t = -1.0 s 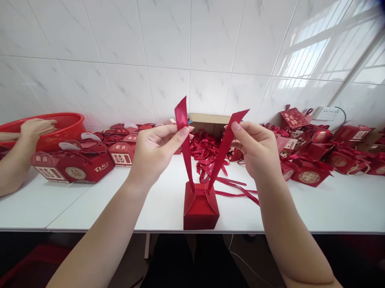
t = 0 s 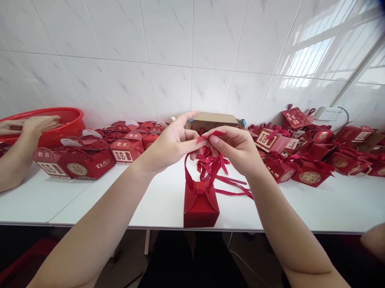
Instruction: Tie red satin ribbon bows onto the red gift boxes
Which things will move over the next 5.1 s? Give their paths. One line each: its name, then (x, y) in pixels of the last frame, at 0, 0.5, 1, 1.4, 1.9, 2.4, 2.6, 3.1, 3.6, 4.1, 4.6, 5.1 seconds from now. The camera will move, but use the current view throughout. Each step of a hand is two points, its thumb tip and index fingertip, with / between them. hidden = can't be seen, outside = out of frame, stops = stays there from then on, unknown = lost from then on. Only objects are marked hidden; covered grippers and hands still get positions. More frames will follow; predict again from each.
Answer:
red satin ribbon: (201, 186) (199, 176) (201, 192) (201, 192) (200, 191) (202, 193) (203, 193) (202, 193) (217, 186) (210, 185) (206, 190) (203, 191)
left hand: (206, 140)/(202, 114) (194, 134)/(193, 115) (145, 184)/(146, 171) (181, 193)/(183, 188) (192, 193)/(192, 187) (193, 193)/(187, 190) (195, 194)/(183, 201) (193, 195)/(182, 196) (211, 187)/(211, 173) (203, 185)/(203, 174) (194, 187)/(185, 189) (189, 189)/(179, 199)
right hand: (212, 139)/(203, 138) (216, 144)/(203, 143) (263, 191)/(262, 192) (227, 196)/(226, 181) (207, 202)/(206, 183) (212, 192)/(215, 188) (216, 189)/(224, 201) (225, 189)/(229, 201) (232, 186)/(229, 190) (209, 190)/(206, 191) (209, 189)/(205, 193) (210, 186)/(207, 189)

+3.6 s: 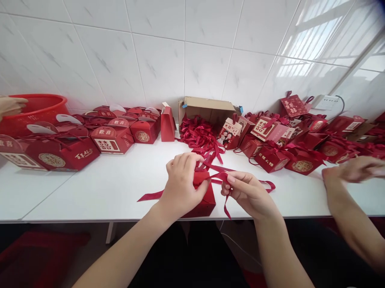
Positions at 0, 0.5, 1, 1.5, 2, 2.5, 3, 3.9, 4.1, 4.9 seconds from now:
red gift box with gold emblem: (200, 198) (200, 199) (193, 198) (193, 198) (193, 198) (193, 198) (188, 198) (189, 200) (190, 198) (190, 195)
red satin ribbon: (212, 178) (204, 177) (199, 181) (197, 183) (192, 173) (195, 172) (193, 175) (192, 177) (193, 176) (198, 179)
left hand: (204, 179)/(205, 164) (196, 178)/(196, 166) (186, 179)/(176, 181) (181, 181)/(170, 192) (191, 164)/(183, 180) (194, 166)/(195, 164) (190, 180)/(188, 182) (187, 179)/(190, 180) (189, 177)/(192, 175) (190, 178)/(193, 180)
right hand: (228, 178)/(224, 182) (202, 182)/(199, 183) (202, 181)/(198, 185) (204, 178)/(201, 181) (195, 183)/(188, 183) (192, 179)/(191, 190) (195, 179)/(199, 177) (194, 183)/(192, 186) (193, 181)/(190, 187) (205, 180)/(201, 171)

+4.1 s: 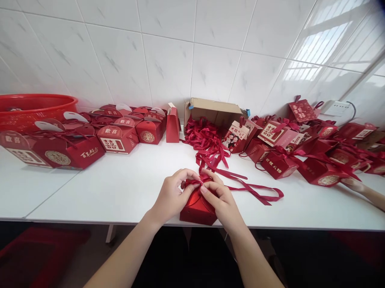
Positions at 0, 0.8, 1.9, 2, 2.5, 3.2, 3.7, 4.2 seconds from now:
red satin ribbon: (201, 182) (206, 184) (206, 195) (206, 194) (206, 192) stops
left hand: (197, 182)/(199, 180) (198, 183)/(201, 185) (191, 183)/(198, 186) (190, 181)/(197, 185) (195, 190)/(196, 191) (205, 185)/(196, 188) (207, 188)/(200, 188) (207, 185)/(197, 188)
right hand: (201, 187)/(197, 193) (213, 186)/(209, 176) (214, 190)/(196, 191) (215, 191)/(195, 194) (217, 193)/(196, 199) (216, 185)/(210, 186) (215, 184)/(208, 180) (213, 184)/(204, 182)

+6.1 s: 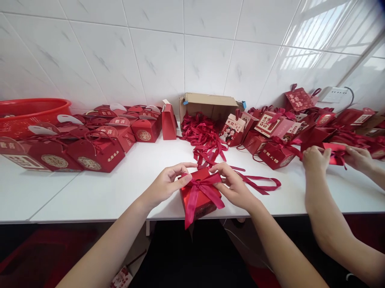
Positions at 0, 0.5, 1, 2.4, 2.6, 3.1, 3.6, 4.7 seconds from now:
red gift box with gold emblem: (199, 195) (199, 197) (198, 199) (293, 136) (288, 139) (283, 142) stops
red satin ribbon: (197, 184) (196, 185) (195, 182) (307, 125) (301, 127) (294, 127) stops
red gift box with gold emblem: (98, 154) (98, 154) (98, 154) (98, 154) (98, 154) (98, 154) (123, 161) (172, 180)
red satin ribbon: (263, 180) (263, 180) (263, 180) (263, 180) (263, 180) (263, 180) (263, 180) (257, 173)
left hand: (194, 176)/(186, 184) (194, 167)/(192, 181) (191, 176)/(182, 182) (175, 182)/(185, 188) (175, 182)/(184, 187) (122, 159)/(100, 148) (124, 165)/(116, 155) (160, 148)/(159, 142)
right hand: (217, 182)/(212, 172) (195, 186)/(196, 186) (196, 186)/(199, 188) (288, 137)/(321, 126) (278, 140)/(313, 131) (236, 194)/(227, 190) (212, 200)/(208, 185) (223, 188)/(222, 193)

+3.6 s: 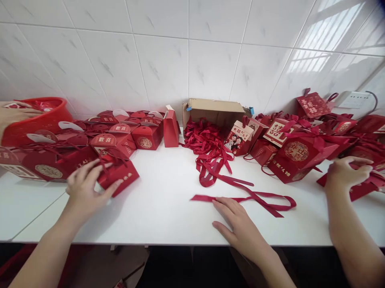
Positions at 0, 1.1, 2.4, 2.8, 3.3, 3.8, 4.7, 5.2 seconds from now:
red gift box with gold emblem: (117, 175) (170, 202) (176, 219) (172, 220) (179, 225) (185, 227) (191, 224) (192, 219)
red satin ribbon: (271, 197) (275, 203) (266, 228) (215, 231) (215, 227) (223, 234) (217, 213) (203, 201)
left hand: (121, 178)/(112, 166) (157, 164)/(157, 156) (176, 191)/(181, 197) (166, 185)/(166, 176) (159, 188)/(162, 182) (163, 192)/(164, 185) (146, 199)/(143, 210) (171, 193)/(174, 197)
right hand: (217, 222)/(213, 202) (230, 211)/(228, 217) (204, 201)/(201, 184) (204, 180)/(197, 184) (177, 187)/(181, 205) (182, 193)/(186, 208) (209, 184)/(205, 180) (212, 203)/(217, 209)

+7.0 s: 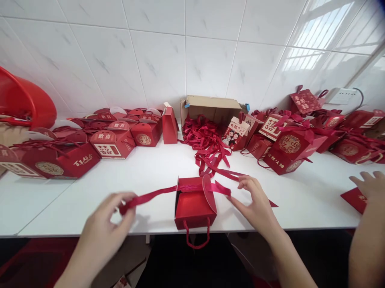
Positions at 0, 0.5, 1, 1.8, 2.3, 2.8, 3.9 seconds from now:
red satin ribbon: (194, 188) (190, 188) (186, 187) (185, 186) (188, 186) (186, 190) (190, 193)
right hand: (233, 195)/(239, 192) (260, 201)/(265, 184) (241, 218)/(229, 212) (221, 196)/(215, 187) (230, 184)/(223, 184) (240, 175)/(238, 179) (243, 110)/(238, 116)

